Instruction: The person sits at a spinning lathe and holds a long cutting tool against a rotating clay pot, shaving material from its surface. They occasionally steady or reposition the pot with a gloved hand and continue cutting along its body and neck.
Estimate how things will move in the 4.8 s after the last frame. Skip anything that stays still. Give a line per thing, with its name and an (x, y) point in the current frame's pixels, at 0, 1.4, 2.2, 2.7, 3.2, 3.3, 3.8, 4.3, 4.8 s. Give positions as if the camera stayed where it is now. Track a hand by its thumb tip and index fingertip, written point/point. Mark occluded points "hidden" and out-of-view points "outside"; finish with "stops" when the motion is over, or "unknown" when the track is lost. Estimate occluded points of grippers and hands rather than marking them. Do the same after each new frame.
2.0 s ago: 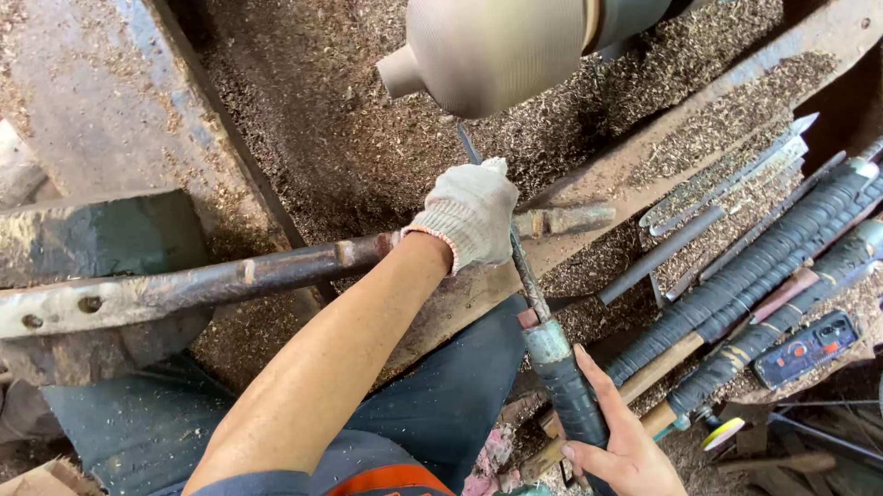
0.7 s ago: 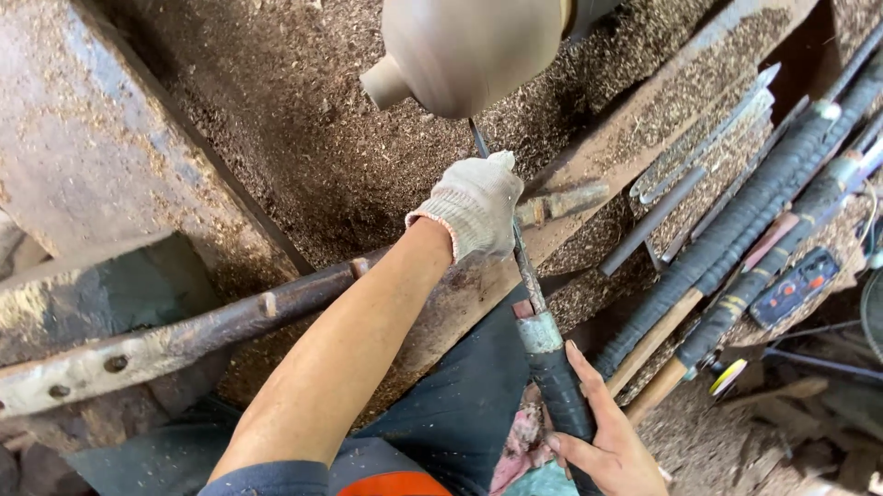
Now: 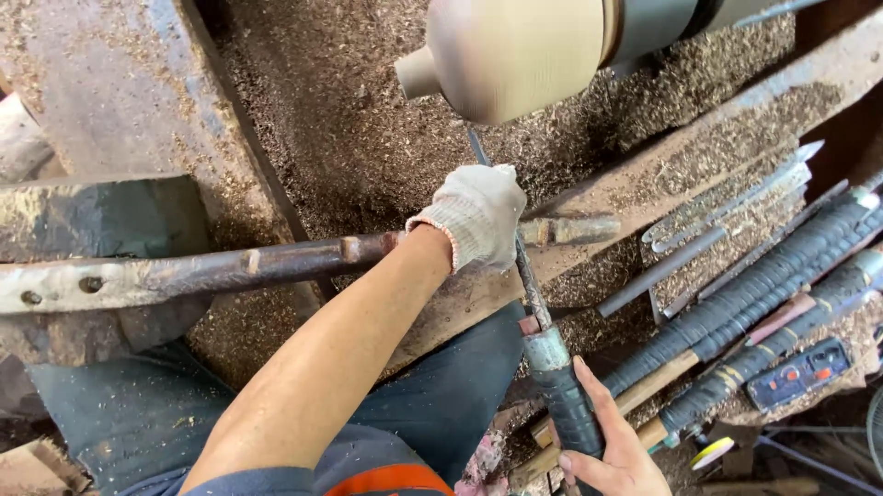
long turning chisel with black-wrapped handle: (544, 327) (485, 378) (498, 346) (518, 353) (490, 393) (500, 372) (498, 344) stops
left hand: (498, 253)/(494, 222) (495, 186)/(491, 117) (435, 137)/(402, 30) (425, 118)/(406, 52) (430, 264)/(480, 229) (437, 242)/(477, 208) (460, 207)/(452, 192) (461, 203)/(453, 188) (467, 197)/(456, 186)
right hand: (562, 462)/(574, 361) (511, 419)/(483, 419) (524, 398)/(513, 382) (529, 428)/(538, 395) unknown

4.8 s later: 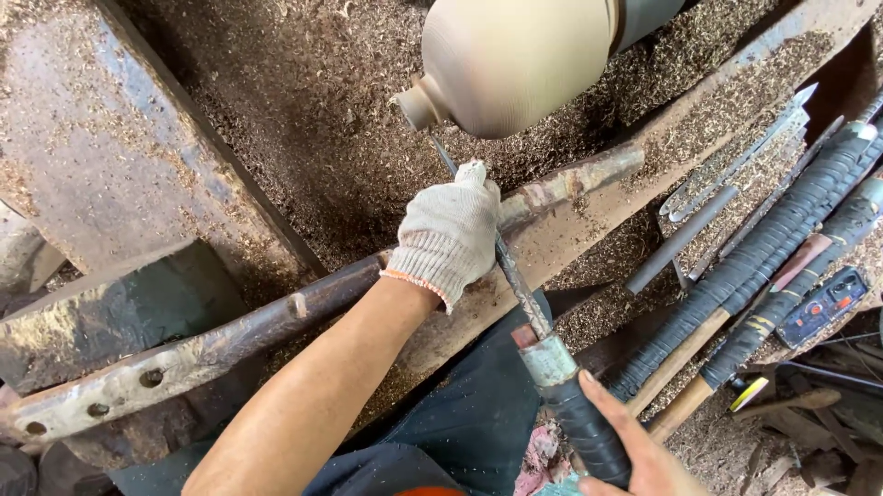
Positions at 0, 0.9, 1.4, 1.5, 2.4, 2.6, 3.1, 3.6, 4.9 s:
long turning chisel with black-wrapped handle: (542, 335) (549, 332) (548, 333) (547, 334) (553, 334) (552, 335) (542, 336) (537, 377) (528, 352)
left hand: (490, 197)/(476, 188) (487, 209)/(476, 188) (481, 221)/(476, 191) (481, 224)/(475, 191) (485, 224)/(479, 196) (488, 224)/(476, 194) (483, 208)/(481, 184) (493, 209)/(490, 184) (472, 249)/(470, 209)
right hand: (580, 477)/(589, 377) (589, 473)/(592, 372) (589, 475)/(590, 371) (584, 475)/(590, 371) (602, 476)/(604, 376) (597, 477)/(597, 374) (592, 494)/(606, 395) outside/(586, 447) (583, 418)/(584, 385)

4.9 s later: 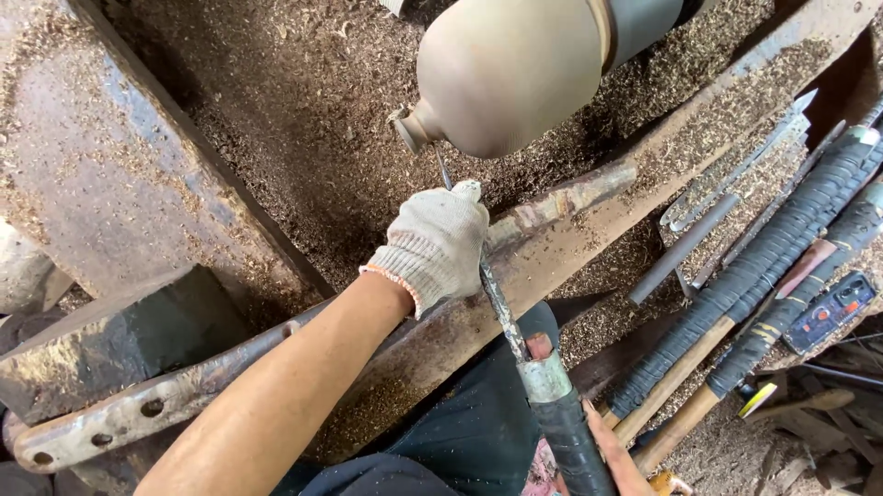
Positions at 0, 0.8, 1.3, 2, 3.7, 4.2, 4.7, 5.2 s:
long turning chisel with black-wrapped handle: (527, 361) (528, 363) (529, 361) (536, 358) (544, 356) (583, 376) (594, 310) (604, 307)
left hand: (467, 262)/(464, 223) (471, 258)/(470, 235) (470, 266)/(466, 240) (469, 261)/(465, 239) (481, 269)/(474, 239) (490, 236)/(515, 196) (484, 214)/(476, 193) (482, 216)/(473, 190)
right hand: (586, 424)/(586, 391) (599, 430)/(568, 415) (562, 460)/(581, 402) (577, 461)/(605, 409) (622, 420)/(589, 401) unknown

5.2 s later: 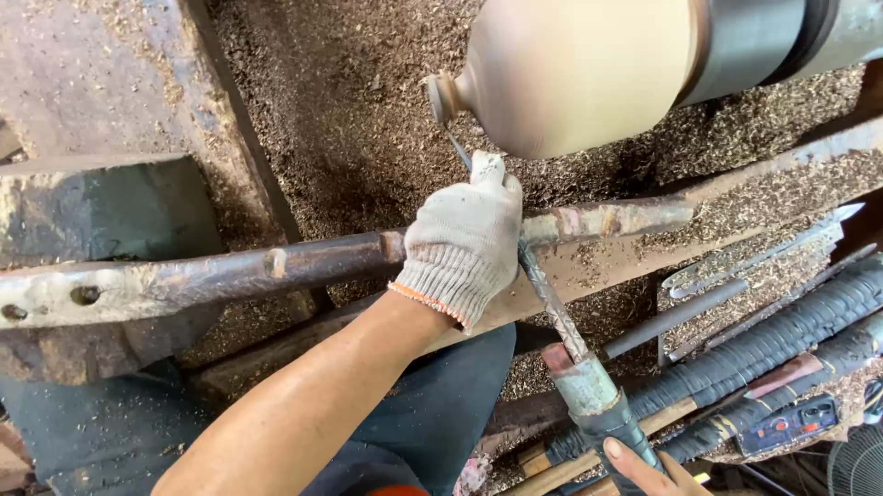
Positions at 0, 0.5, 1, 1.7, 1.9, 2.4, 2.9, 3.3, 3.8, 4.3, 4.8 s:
right hand: (617, 445)/(622, 454) (607, 441)/(602, 444) (624, 495)/(612, 454) (628, 453)/(630, 442) (624, 442)/(627, 454) (619, 447)/(615, 445) (598, 448)/(598, 442) (596, 443)/(595, 444) (619, 445)/(623, 441) (625, 439)/(628, 447) (618, 443)/(614, 447)

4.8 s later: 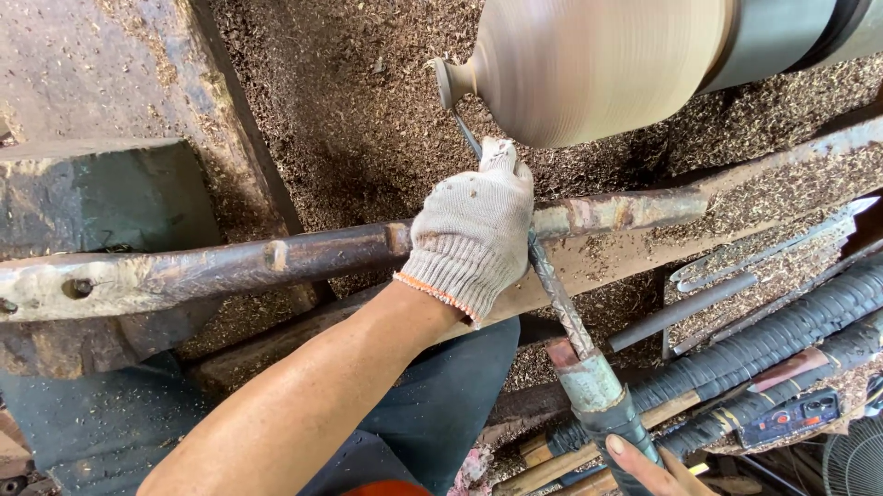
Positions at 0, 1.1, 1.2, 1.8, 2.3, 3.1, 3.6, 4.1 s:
long turning chisel with black-wrapped handle: (585, 354) (581, 357) (583, 355) (591, 355) (588, 354) (576, 359) (570, 384) (490, 419)
left hand: (509, 216)/(513, 175) (510, 223)/(518, 179) (509, 222)/(516, 180) (509, 219)/(510, 176) (510, 217)/(508, 169) (512, 215)/(521, 186) (527, 228)/(540, 197) (520, 250)/(535, 221)
right hand: (618, 439)/(614, 443) (618, 455)/(619, 444) (621, 452)/(626, 450) (629, 447)/(641, 456) (631, 460)/(638, 451) (611, 451)/(613, 440) (586, 473)/(579, 460) unknown

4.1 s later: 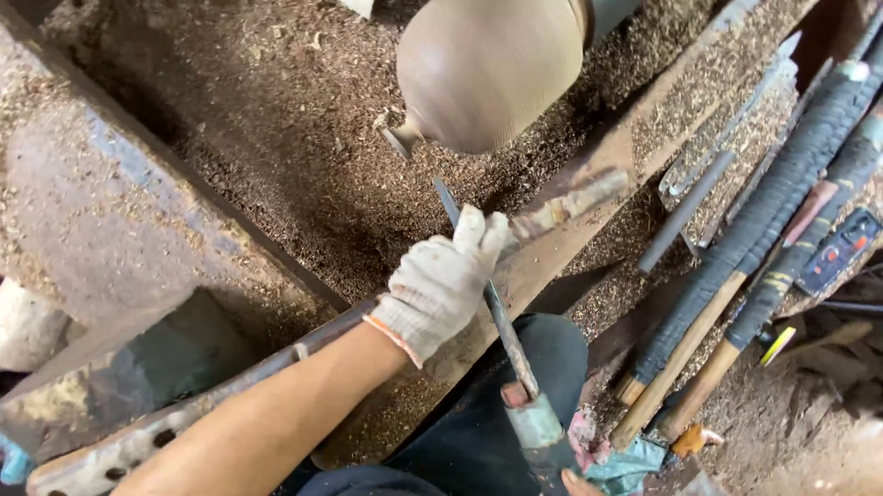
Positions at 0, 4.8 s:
long turning chisel with black-wrapped handle: (530, 394) (531, 366)
left hand: (488, 251)/(489, 220) (480, 280)/(475, 238)

